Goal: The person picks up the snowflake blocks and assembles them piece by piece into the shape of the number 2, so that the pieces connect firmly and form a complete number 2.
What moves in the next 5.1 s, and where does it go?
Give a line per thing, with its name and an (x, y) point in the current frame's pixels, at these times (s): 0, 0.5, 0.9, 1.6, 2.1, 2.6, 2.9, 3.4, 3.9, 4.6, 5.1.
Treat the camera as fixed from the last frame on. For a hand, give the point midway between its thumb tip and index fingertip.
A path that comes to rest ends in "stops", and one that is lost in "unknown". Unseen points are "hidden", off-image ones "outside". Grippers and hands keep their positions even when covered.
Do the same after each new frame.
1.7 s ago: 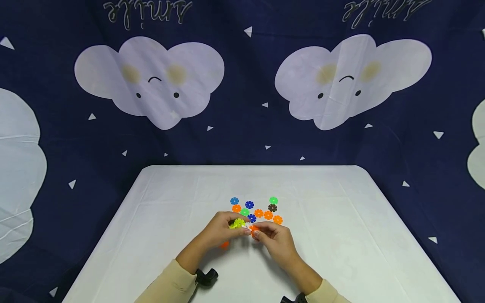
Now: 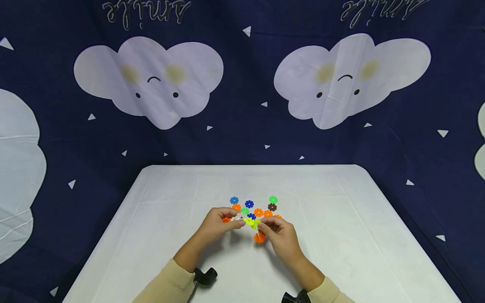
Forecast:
multicolored snowflake block chain: (252, 223) (251, 222) (251, 223) (243, 214) (241, 211) stops
orange snowflake block: (277, 217) (277, 217) (277, 217) (277, 217) (276, 221) (264, 224) (255, 230) (251, 232) stops
left hand: (244, 222) (252, 222) (256, 232) (249, 224) (245, 222) (247, 222) (245, 221) (245, 219) stops
right hand: (259, 225) (259, 226) (257, 226) (281, 212) (278, 223) (264, 226) (255, 233) stops

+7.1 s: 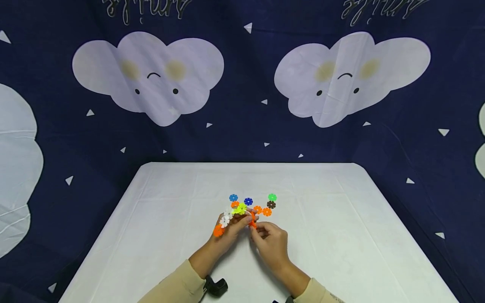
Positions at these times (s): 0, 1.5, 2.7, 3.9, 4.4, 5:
multicolored snowflake block chain: (241, 209) (237, 207) (229, 201) (223, 199) stops
orange snowflake block: (253, 224) (251, 225) (242, 217) stops
orange snowflake block: (258, 210) (258, 210) (256, 211) (243, 222) stops
left hand: (255, 217) (251, 218) (240, 208) (234, 204) stops
right hand: (252, 229) (249, 230) (257, 210) (244, 220) stops

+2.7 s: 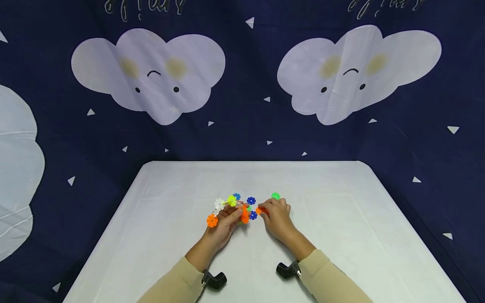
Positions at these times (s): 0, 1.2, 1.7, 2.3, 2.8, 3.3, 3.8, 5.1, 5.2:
orange snowflake block: (259, 210) (246, 223) (243, 223) (244, 223) (245, 223) (246, 222) (243, 220) stops
right hand: (260, 209) (246, 220) (245, 225) (246, 223) (246, 224) (246, 223) (250, 218) (268, 213) (265, 215)

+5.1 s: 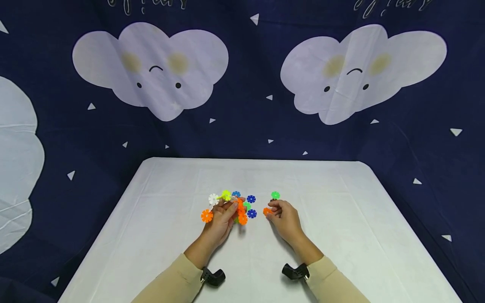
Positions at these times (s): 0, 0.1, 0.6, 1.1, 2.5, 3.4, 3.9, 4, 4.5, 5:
orange snowflake block: (268, 211) (263, 213) (255, 216) (247, 222) stops
right hand: (268, 211) (265, 214) (255, 219) (246, 225) stops

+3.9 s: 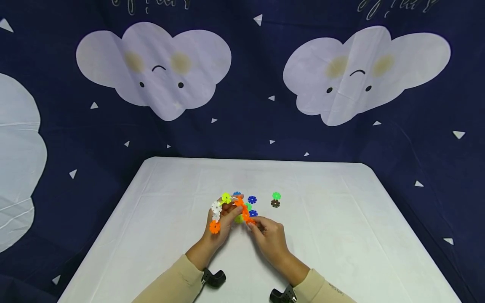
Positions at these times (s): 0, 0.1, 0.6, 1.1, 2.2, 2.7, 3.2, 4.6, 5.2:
orange snowflake block: (251, 221) (250, 221) (250, 224) (251, 223) (251, 228) (252, 230) (251, 232) (249, 230) (247, 229)
green snowflake block: (277, 195) (277, 195) (277, 195) (277, 195) (277, 195) (277, 197) (279, 198) (259, 221) (257, 236)
right hand: (249, 224) (249, 224) (248, 226) (249, 224) (259, 213) (276, 196) (276, 197) (259, 221) (256, 235)

